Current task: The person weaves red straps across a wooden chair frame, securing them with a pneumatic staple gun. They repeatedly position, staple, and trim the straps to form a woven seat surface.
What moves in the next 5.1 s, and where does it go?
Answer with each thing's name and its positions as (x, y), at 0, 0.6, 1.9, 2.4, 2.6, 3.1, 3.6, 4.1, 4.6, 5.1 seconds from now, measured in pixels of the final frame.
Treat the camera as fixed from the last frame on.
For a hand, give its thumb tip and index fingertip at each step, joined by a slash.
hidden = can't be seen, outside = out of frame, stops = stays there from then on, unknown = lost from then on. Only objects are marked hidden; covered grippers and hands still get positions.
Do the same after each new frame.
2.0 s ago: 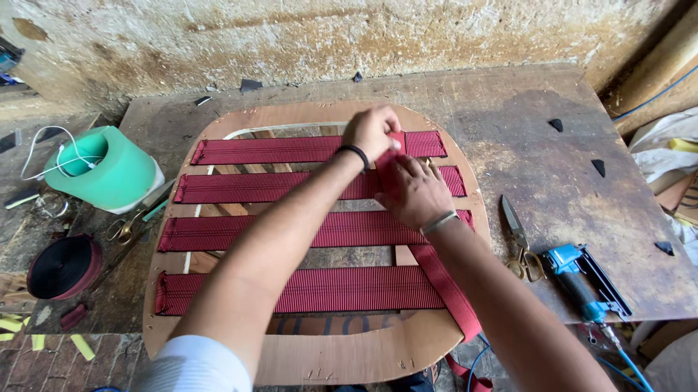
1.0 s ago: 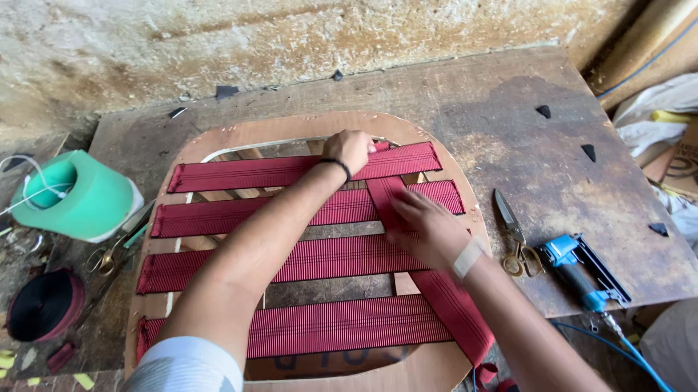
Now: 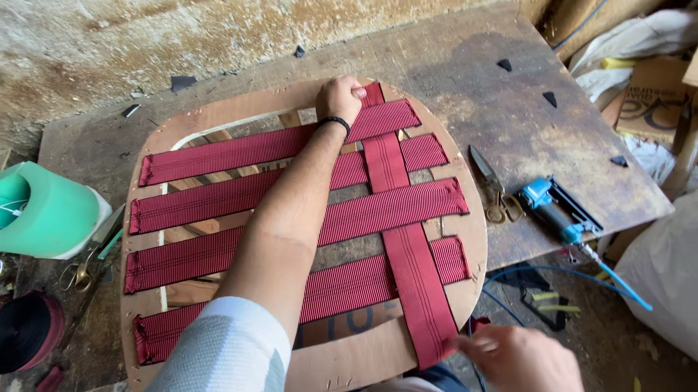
long red webbing strap: (408, 250) (377, 174) (372, 178) (362, 186) (355, 183) (365, 177) (379, 170) (383, 168) stops
blue pneumatic staple gun: (554, 208) (554, 208) (554, 208) (549, 189) (556, 202) (557, 168) (387, 64) (375, 66) (361, 68) (353, 69)
left hand: (359, 88)/(357, 91) (347, 84)/(338, 78) (343, 88)/(342, 85) (349, 91)/(346, 91) (350, 89)/(343, 91) (353, 97)/(348, 85) (348, 93)/(338, 80) (349, 95)/(337, 83) (348, 96)/(311, 75) (349, 98)/(308, 73)
right hand: (459, 334)/(476, 340) (362, 92)/(356, 74) (358, 88)/(361, 82) (531, 185)/(542, 171) (537, 235)/(566, 209) (544, 187)/(562, 169) (382, 80)/(390, 83) (374, 83)/(384, 87) (363, 85)/(371, 87) (353, 83)/(364, 87)

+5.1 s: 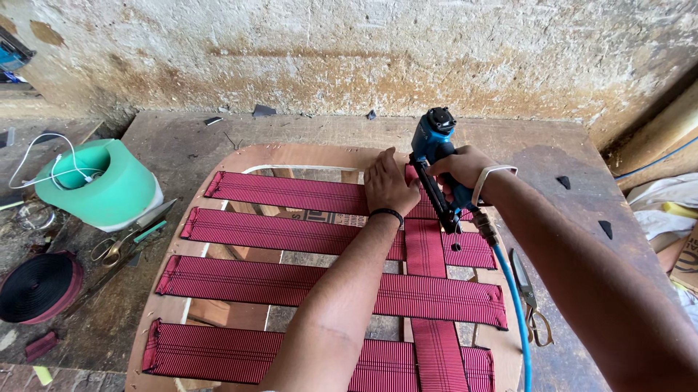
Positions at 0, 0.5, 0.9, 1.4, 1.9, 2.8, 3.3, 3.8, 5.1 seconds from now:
long red webbing strap: (425, 248) (424, 248) (420, 249) (407, 305) (430, 339) (429, 348) (419, 313) (406, 308) (416, 307)
blue pneumatic staple gun: (438, 163) (444, 167) (526, 223) (496, 283) (502, 323) stops
left hand: (417, 179)/(388, 147) (418, 179)/(390, 146) (421, 178)/(405, 150) (407, 216)/(396, 183) outside (454, 300)/(465, 298) (448, 287)/(462, 291) (425, 269)/(431, 275) outside
right hand: (430, 171)/(438, 177) (431, 175)/(441, 182) (514, 234)/(518, 222) (473, 289)/(480, 281) outside outside/(452, 391) outside (475, 390)/(484, 310) (470, 390)/(462, 308)

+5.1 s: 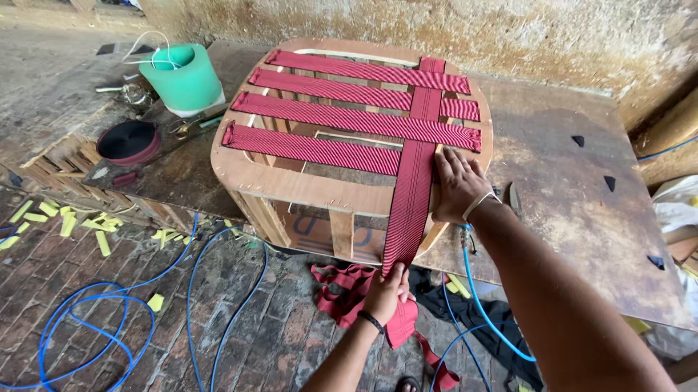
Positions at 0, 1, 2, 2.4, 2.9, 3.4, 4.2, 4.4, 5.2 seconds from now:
long red webbing strap: (411, 201) (399, 203) (406, 200) (421, 197) (424, 191) (420, 190) (420, 184) stops
blue pneumatic staple gun: (469, 223) (482, 203) (513, 234) (465, 235) (428, 236) (475, 210) (336, 161) (277, 150) (186, 105)
left hand: (399, 265)/(404, 282) (396, 251)/(395, 262) (397, 253)/(396, 265) (407, 256)/(407, 264) (407, 254)/(414, 252) (408, 247)/(414, 246) (303, 210)/(272, 161) (233, 194)/(209, 149) (123, 165)/(124, 158)
right hand: (436, 217)/(440, 154) (485, 207)/(497, 205) (496, 253)/(500, 251) (447, 252)/(452, 247) (411, 254)/(426, 264) (456, 227)/(465, 232) (320, 190)/(310, 170) (256, 175)/(252, 156) (147, 116)/(155, 120)

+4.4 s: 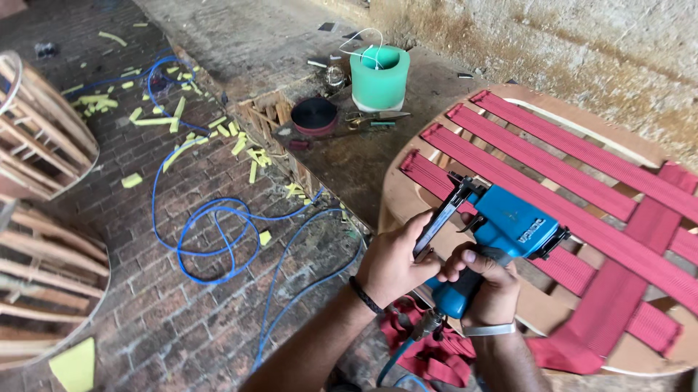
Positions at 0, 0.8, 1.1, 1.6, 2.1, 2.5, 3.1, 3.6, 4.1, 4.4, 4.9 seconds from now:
blue pneumatic staple gun: (496, 234) (406, 133) (377, 113) (379, 129) (379, 144) (379, 133) (388, 168) (397, 244) outside outside outside
strip of staples: hidden hidden hidden (384, 115) (390, 122) (368, 89) (347, 152) hidden hidden hidden hidden
left hand: (435, 257)/(434, 206) (333, 164)/(334, 155) (330, 144)/(333, 144) (376, 122)/(379, 122) (384, 130)/(382, 125) (363, 96)/(370, 96) (347, 145)/(354, 139) (343, 192)/(365, 191) (457, 303)/(469, 329) outside outside
right hand: (468, 254)/(463, 224) (378, 138)/(381, 142) (356, 117)/(363, 118) (361, 129)/(369, 132) (360, 142)/(365, 147) (357, 132)/(366, 136) (361, 178)/(378, 158) (374, 248)/(400, 221) outside outside outside

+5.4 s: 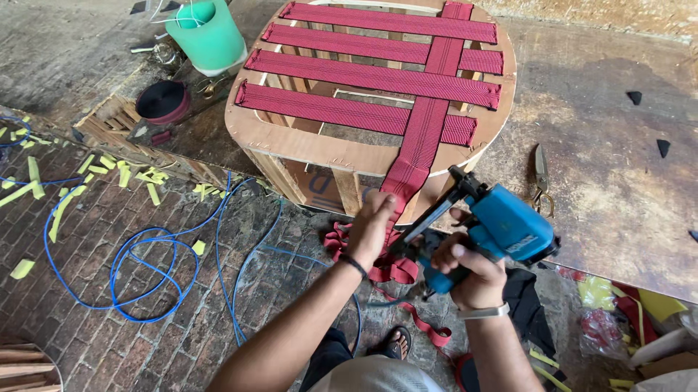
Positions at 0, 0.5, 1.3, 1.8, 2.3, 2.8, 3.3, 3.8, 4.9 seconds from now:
long red webbing strap: (418, 147) (429, 145) (435, 147) (442, 141) (445, 134) (434, 147) (410, 146) (394, 154) (400, 152)
blue pneumatic staple gun: (491, 229) (467, 193) (457, 178) (444, 182) (430, 179) (479, 159) (577, 160) (597, 215) (582, 204)
large brass-handled scissors: (540, 182) (540, 182) (540, 182) (540, 182) (540, 182) (540, 182) (540, 182) (540, 182) (498, 209)
left hand: (393, 201)/(394, 205) (406, 170)/(397, 196) (413, 198)/(410, 210) (416, 198)/(413, 212) (417, 199)/(417, 210) (414, 194)/(415, 195) (393, 192)/(394, 200) (384, 197)/(383, 200) (388, 186)/(384, 197)
right hand: (460, 248)/(456, 216) (441, 199)/(454, 183) (445, 206)/(462, 189) (433, 209)/(444, 213) (420, 202)/(431, 209) (463, 181)/(471, 177) (562, 172)/(568, 155) (564, 208)/(580, 194) (526, 222)/(527, 229)

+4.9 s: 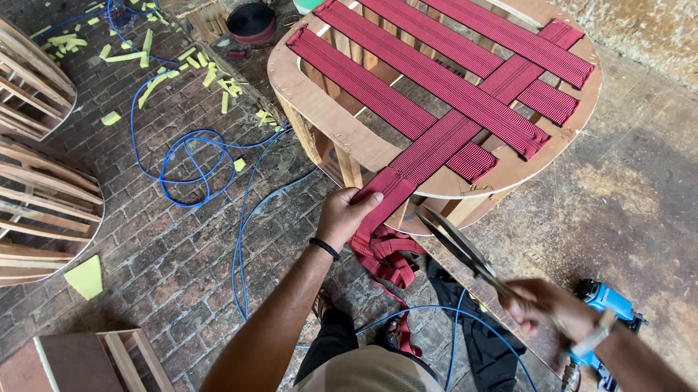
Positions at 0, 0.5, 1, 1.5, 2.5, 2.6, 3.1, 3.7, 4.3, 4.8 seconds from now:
long red webbing strap: (414, 169) (406, 169) (396, 180) (347, 211) (346, 121) (350, 120) (373, 140) (367, 149) (389, 167) (295, 141)
large brass-handled scissors: (485, 272) (443, 218) (431, 214) (512, 96) (531, 98) (531, 98) (531, 98) (531, 98) (531, 98) hidden
left hand: (380, 196)/(375, 204) (376, 199)/(373, 202) (374, 204)/(372, 204) (343, 197)/(342, 199) (350, 89)/(356, 98) (361, 93)/(362, 103) (375, 107)/(381, 103) (379, 108)/(382, 107) (376, 121)/(378, 124) (283, 116)/(283, 98)
right hand: (510, 300)/(510, 308) (457, 242)/(476, 254) (447, 246)/(468, 252) (508, 144)/(511, 142) (326, 146)/(358, 128) (336, 143)/(366, 125) (380, 142)/(395, 126) (375, 142)/(379, 137) (404, 144)/(395, 133) (302, 145)/(300, 122)

